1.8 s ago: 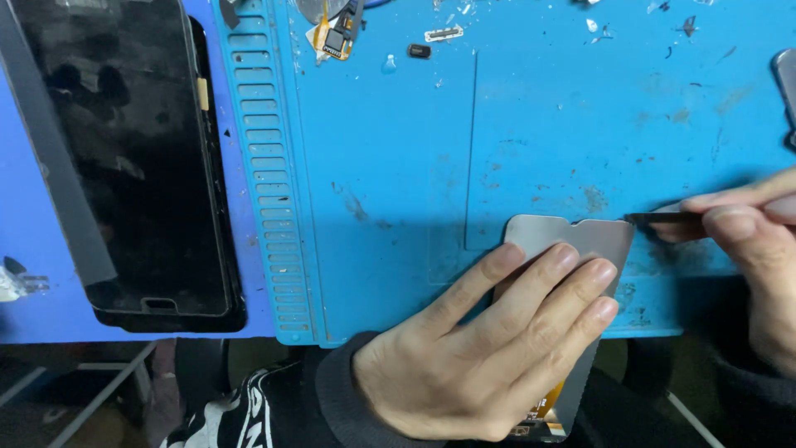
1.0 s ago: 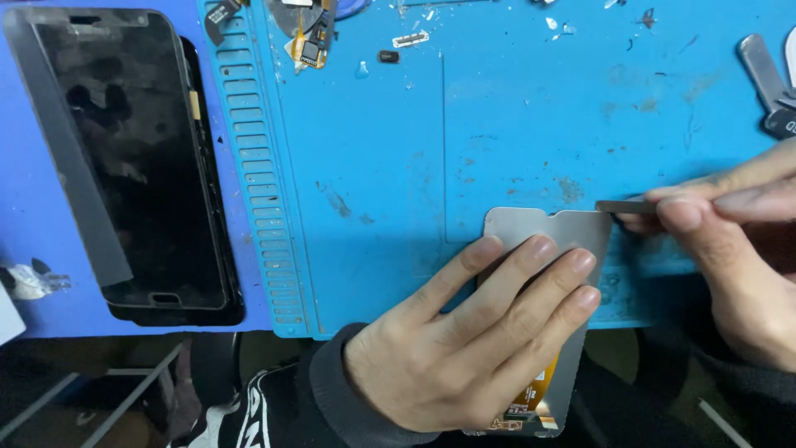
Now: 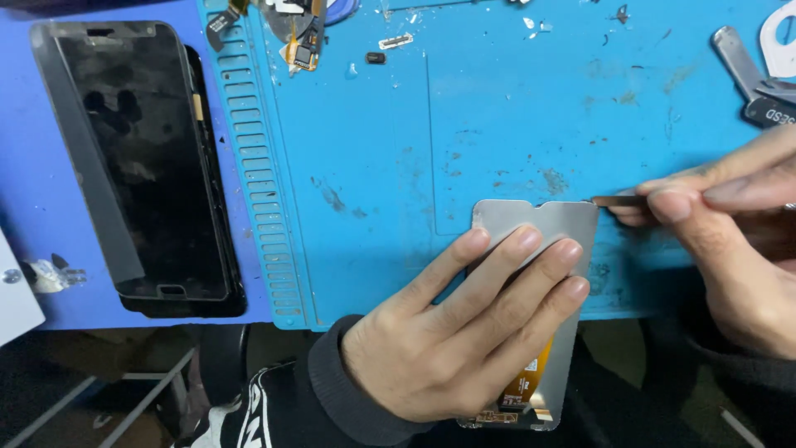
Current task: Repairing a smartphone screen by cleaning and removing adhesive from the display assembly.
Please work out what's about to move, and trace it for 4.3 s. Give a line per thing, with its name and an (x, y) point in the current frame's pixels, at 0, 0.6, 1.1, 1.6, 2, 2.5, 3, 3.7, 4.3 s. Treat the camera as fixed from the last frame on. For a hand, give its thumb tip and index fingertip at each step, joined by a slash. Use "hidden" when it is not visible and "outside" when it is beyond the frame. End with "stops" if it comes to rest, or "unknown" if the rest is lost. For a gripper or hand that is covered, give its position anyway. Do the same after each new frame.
thin metal scraper tool: (736, 198) (743, 194) (741, 202) (746, 207) (745, 206) (754, 217) (744, 224) (742, 211) (734, 200)
right hand: (664, 185)/(652, 195) (671, 175)/(664, 190) (677, 187)/(673, 195) (675, 183)/(688, 196) (668, 187)/(672, 201) (690, 201)/(670, 206) (683, 206)/(686, 215) (674, 194)/(681, 208) (682, 189)/(685, 195)

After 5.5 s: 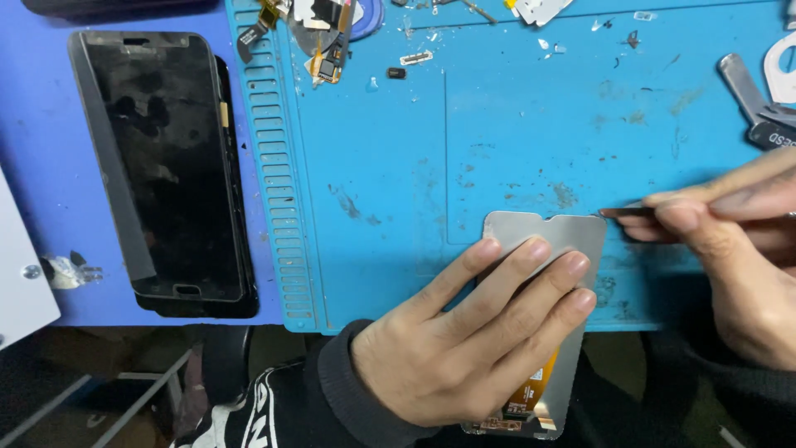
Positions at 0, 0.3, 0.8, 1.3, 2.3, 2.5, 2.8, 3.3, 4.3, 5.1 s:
phone display assembly with orange flex cable: (531, 324) (536, 325) (540, 325) (536, 333) (643, 354) (698, 298) outside (654, 247) (644, 242) (667, 155)
thin metal scraper tool: (741, 212) (737, 212) (746, 213) (752, 215) outside hidden hidden outside outside outside
left hand: (538, 337)/(581, 287) (541, 340)/(580, 289) (541, 340)/(585, 293) (558, 369)/(596, 323) outside unknown
right hand: (682, 198)/(667, 206) (674, 198)/(658, 205) (675, 207)/(654, 209) (689, 192)/(659, 197) (767, 243)/(745, 214) outside outside (766, 187)/(756, 179) (746, 194)/(740, 185) (652, 177)/(678, 105)

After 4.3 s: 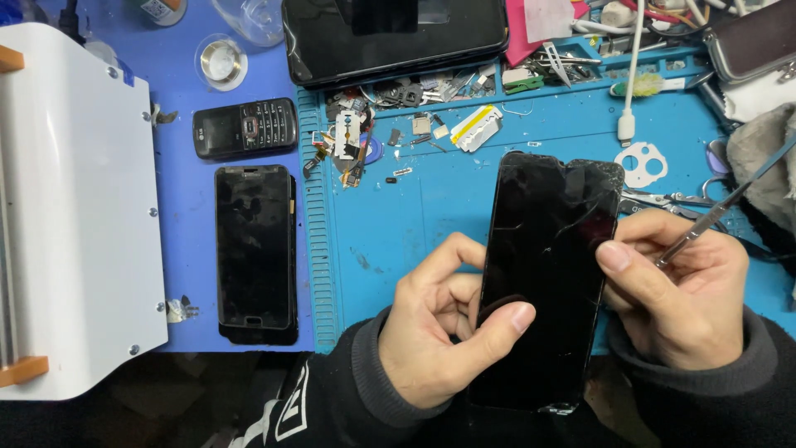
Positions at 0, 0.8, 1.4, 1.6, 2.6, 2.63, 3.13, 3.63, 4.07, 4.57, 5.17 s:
phone display assembly with orange flex cable: (545, 281) (535, 213) (562, 213) (567, 182) (533, 247) (533, 247) (535, 261) (552, 254) (554, 255) (555, 252) (523, 231)
thin metal scraper tool: (718, 212) (632, 212) (744, 225) (774, 262) (540, 363) (540, 364) (696, 272) outside outside stops
grey cleaning cloth: (765, 168) (765, 168) (765, 168) (765, 168) (765, 168) (765, 168) (765, 168) (765, 168) (765, 168) outside (523, 355)
left hand: (522, 316)/(503, 284) (520, 308)/(490, 269) (512, 323)/(492, 262) (511, 321)/(468, 218) (481, 339)/(449, 228) (480, 337)/(451, 228) (476, 333)/(465, 236) (500, 319)/(499, 235) (502, 319)/(507, 251) (500, 318)/(504, 252) (493, 410)/(488, 302)
right hand: (610, 251)/(607, 246) (562, 246)/(565, 202) (608, 245)/(623, 210) (635, 248)/(646, 204) (570, 304)/(521, 273) (572, 306)/(521, 274) (646, 266)/(671, 202) outside outside outside (590, 395)/(561, 361)

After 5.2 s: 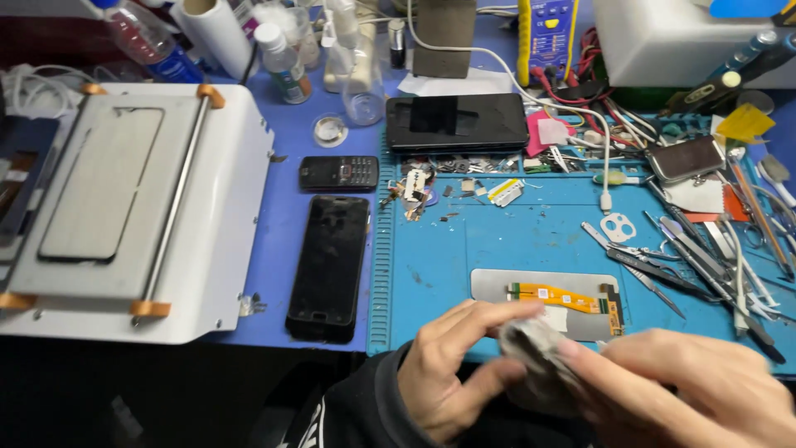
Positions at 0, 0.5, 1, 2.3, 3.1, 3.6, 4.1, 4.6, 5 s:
phone display assembly with orange flex cable: (547, 305) (547, 305) (547, 305) (547, 305) (547, 305) (547, 305) (539, 317) (535, 307) (561, 320)
grey cleaning cloth: (545, 361) (392, 374) (285, 337) (327, 317) (394, 296) (602, 336) (721, 358) (723, 322) (655, 276)
clear plastic spray bottle: (357, 72) (357, 72) (345, 60) (324, 80) (361, 96) stops
left hand: (531, 373)/(526, 303) (380, 343)/(400, 350) (282, 332)/(287, 297) (350, 346)/(320, 261) (419, 327)/(394, 240) (514, 344)/(493, 264) (527, 363)/(478, 283) (521, 363)/(477, 278) (511, 351)/(516, 304)
right hand: (594, 399)/(572, 351) (410, 107)/(422, 39) (341, 15)/(361, 11) (328, 23)/(329, 3) (410, 259)/(392, 190) unknown

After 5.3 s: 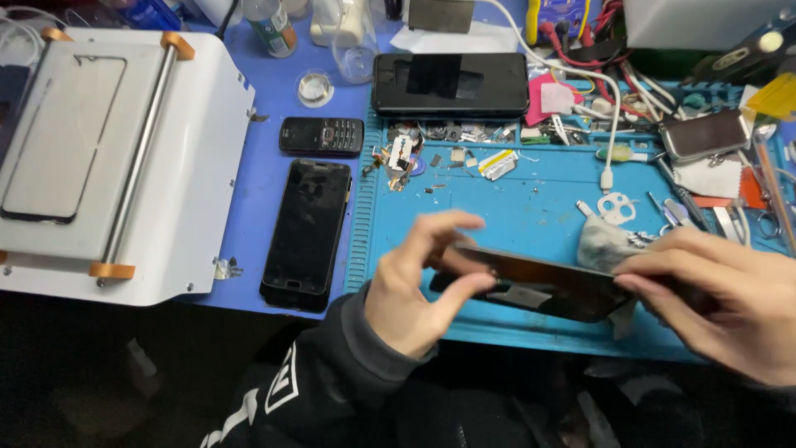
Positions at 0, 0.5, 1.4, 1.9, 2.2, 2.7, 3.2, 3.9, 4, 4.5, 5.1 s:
phone display assembly with orange flex cable: (535, 284) (487, 221) (485, 239) (483, 238) (486, 239) (490, 243) (508, 256) (471, 228) (477, 229) (491, 235) (539, 288)
grey cleaning cloth: (618, 259) (583, 302) (577, 340) (575, 348) (568, 357) (565, 365) (584, 340) (565, 347) (570, 338) (568, 364) (599, 296)
left hand: (486, 281)/(472, 220) (537, 287)/(500, 230) (508, 253)/(477, 219) (506, 254)/(471, 220) (508, 256)/(472, 222) (510, 260)/(477, 223) (529, 280)/(493, 236) (493, 241)/(459, 206) (497, 242)/(463, 208) (512, 251)/(476, 213) (561, 314)/(529, 240)
right hand: (633, 285)/(622, 265) (568, 298)/(576, 286) (583, 303)/(573, 289) (582, 306)/(574, 300) (570, 313)/(563, 309) (566, 324)/(570, 328) (564, 296)/(572, 300) (596, 322)/(588, 319) (600, 317)/(588, 310) (579, 322)/(574, 315) (596, 250)/(598, 256)

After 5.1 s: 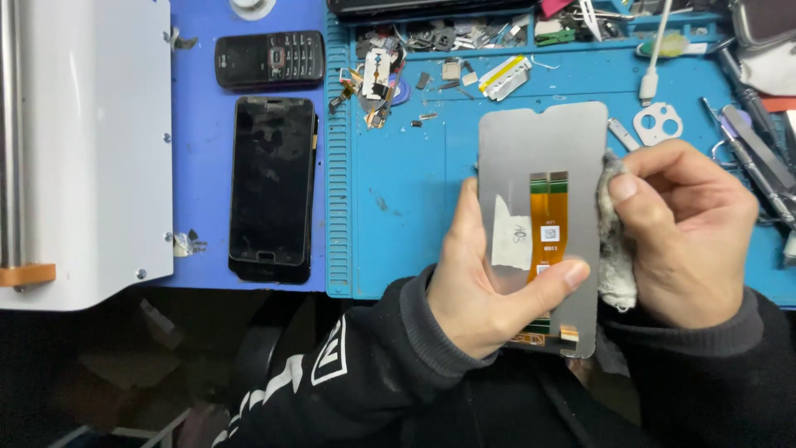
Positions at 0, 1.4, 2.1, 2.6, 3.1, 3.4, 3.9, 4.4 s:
phone display assembly with orange flex cable: (541, 230) (537, 254) (525, 261) (531, 270) (489, 225) (529, 272) (532, 276) (575, 352)
grey cleaning cloth: (616, 236) (609, 181) (599, 181) (607, 176) (579, 245) (606, 178) (614, 202) (628, 268)
left hand: (575, 270)/(534, 177) (537, 195)/(539, 143) (539, 207)/(536, 156) (541, 220)/(540, 159) (500, 165)/(492, 126) (542, 218)/(531, 170) (543, 239)/(531, 192) (587, 328)/(582, 305)
right hand: (616, 181)/(616, 187) (619, 159)/(620, 152) (598, 173)/(598, 169) (619, 157)/(617, 150) (557, 214)/(558, 208) (615, 160)/(611, 157) (630, 179)/(625, 170) (662, 270)/(655, 267)

